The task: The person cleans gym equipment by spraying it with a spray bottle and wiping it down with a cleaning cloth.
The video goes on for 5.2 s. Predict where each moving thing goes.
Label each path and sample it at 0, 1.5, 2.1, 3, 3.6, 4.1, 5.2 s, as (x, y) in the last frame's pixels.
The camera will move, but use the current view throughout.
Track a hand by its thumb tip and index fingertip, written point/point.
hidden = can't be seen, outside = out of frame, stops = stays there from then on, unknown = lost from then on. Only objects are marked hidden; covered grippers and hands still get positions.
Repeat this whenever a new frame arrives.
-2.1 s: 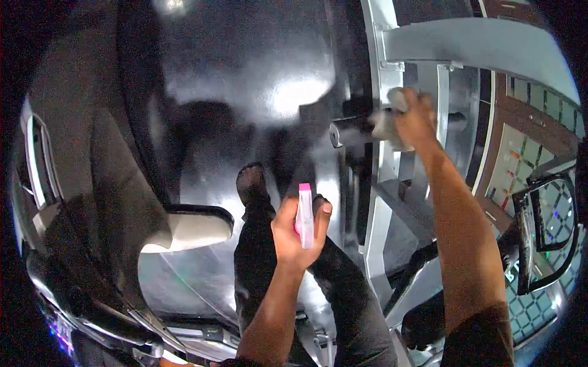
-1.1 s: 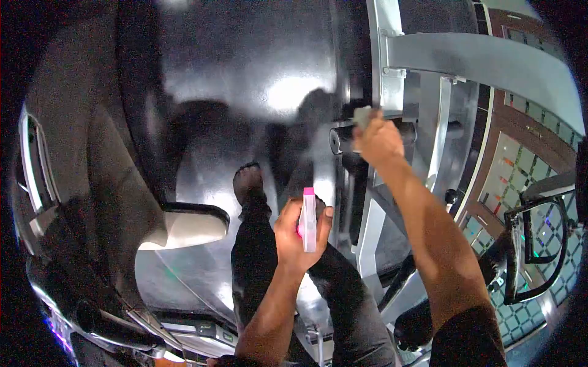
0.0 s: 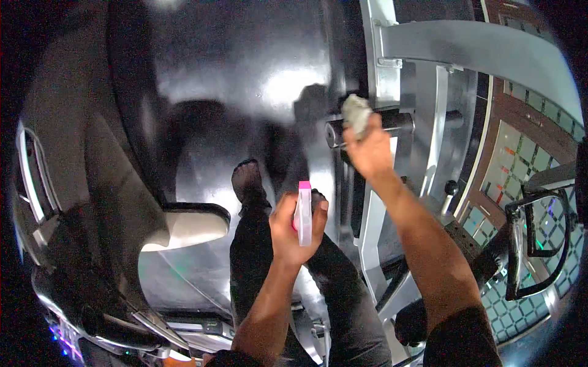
clear spray bottle with pink nozzle: (304, 215) (293, 216) (289, 217) (342, 244) (331, 227) (329, 228) (298, 232)
beige cleaning cloth: (356, 116) (394, 117) (392, 136) (458, 88) (454, 77) (447, 79) (401, 197)
left hand: (322, 204)/(310, 203) (315, 203)/(299, 207) (312, 205)/(296, 206) (364, 244)/(354, 230) (350, 218)/(339, 208) (350, 217)/(334, 214) (320, 222)/(303, 219)
right hand: (349, 127)/(366, 119) (381, 127)/(399, 121) (371, 135)/(366, 144) (451, 96)/(468, 93) (444, 87)/(451, 86) (438, 91)/(451, 86) (412, 182)/(418, 183)

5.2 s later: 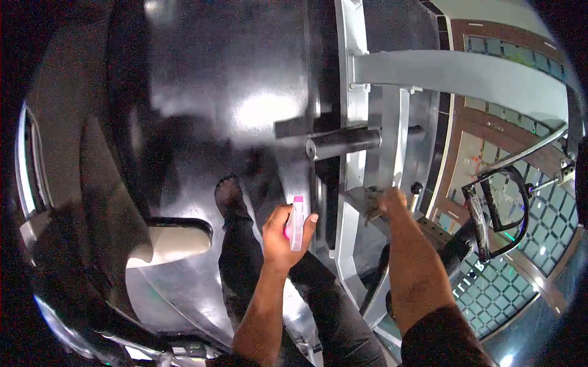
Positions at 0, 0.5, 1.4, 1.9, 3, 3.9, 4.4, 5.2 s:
clear spray bottle with pink nozzle: (296, 225) (304, 228) (327, 234) (328, 225) (281, 210) (288, 212) (307, 218) (330, 215)
beige cleaning cloth: (373, 204) (375, 208) (356, 164) (362, 184) (342, 151) (364, 160) (359, 168) (345, 200)
left hand: (314, 215)/(300, 214) (322, 221)/(308, 219) (340, 237)/(326, 230) (336, 226)/(326, 215) (298, 199)/(288, 205) (302, 203)/(292, 199) (320, 211)/(311, 206) (347, 212)/(335, 204)
right hand: (382, 190)/(387, 190) (376, 204)/(380, 200) (352, 158)/(361, 153) (350, 183)/(355, 176) (328, 157)/(339, 149) (360, 159)/(370, 154) (347, 172)/(354, 166) (342, 198)/(342, 198)

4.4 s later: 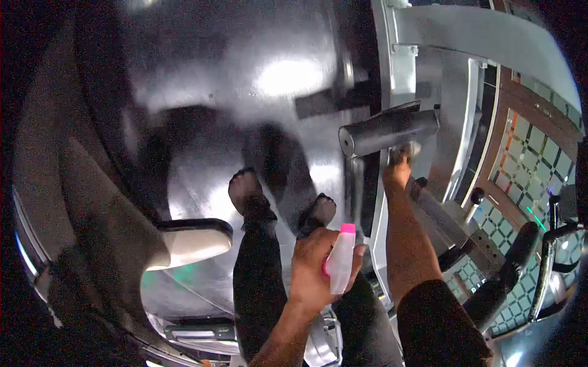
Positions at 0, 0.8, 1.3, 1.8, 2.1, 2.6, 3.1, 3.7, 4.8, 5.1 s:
clear spray bottle with pink nozzle: (340, 261) (373, 261) (346, 236) (360, 234) (345, 230) (346, 238) (323, 241) (350, 257) outside hidden
beige cleaning cloth: (404, 152) (386, 193) (404, 67) (405, 65) (409, 58) (375, 67) (486, 74) (480, 94) outside outside
left hand: (359, 249)/(346, 242) (397, 258)/(381, 245) (375, 227)/(356, 222) (388, 226)/(369, 216) (371, 223)/(354, 215) (369, 230)/(353, 214) (352, 230)/(335, 224) (371, 250)/(356, 248) outside unknown
right hand: (389, 157)/(397, 149) (383, 192)/(383, 190) (413, 76)/(413, 59) (398, 79)/(402, 71) (403, 67)/(409, 59) (382, 75)/(388, 66) (475, 74)/(489, 78) (469, 104)/(486, 93) outside/(486, 361) outside

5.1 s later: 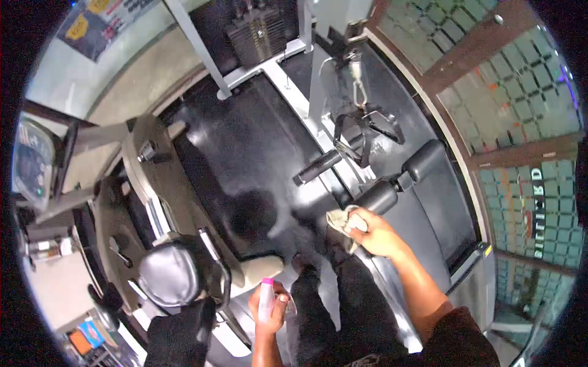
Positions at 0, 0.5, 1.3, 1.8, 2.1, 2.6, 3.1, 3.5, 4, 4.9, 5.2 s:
clear spray bottle with pink nozzle: (270, 301) (237, 350) (286, 156) (211, 57) (197, 38) (201, 34) (192, 42) (182, 44) (159, 52) (156, 71) (165, 64)
beige cleaning cloth: (345, 224) (378, 287) (371, 181) (339, 76) (343, 97) (344, 92) (341, 103) (281, 14) (342, 93) stops
left hand: (285, 294)/(281, 289) (267, 346)/(260, 335) (322, 150)/(298, 163) (243, 60)/(227, 67) (223, 39)/(211, 46) (224, 34)/(216, 41) (215, 42)/(207, 49) (205, 43)/(199, 50) (180, 48)/(174, 53) (175, 68)/(168, 74) (187, 62)/(180, 68)
right hand: (351, 232)/(350, 218) (380, 291)/(384, 278) (372, 166)/(372, 162) (323, 86)/(348, 72) (329, 99)/(348, 91) (325, 100)/(341, 90) (324, 105)/(334, 100) (288, 54)/(290, 37) (330, 84)/(354, 78) (330, 90)/(343, 83) (331, 92)/(346, 87)

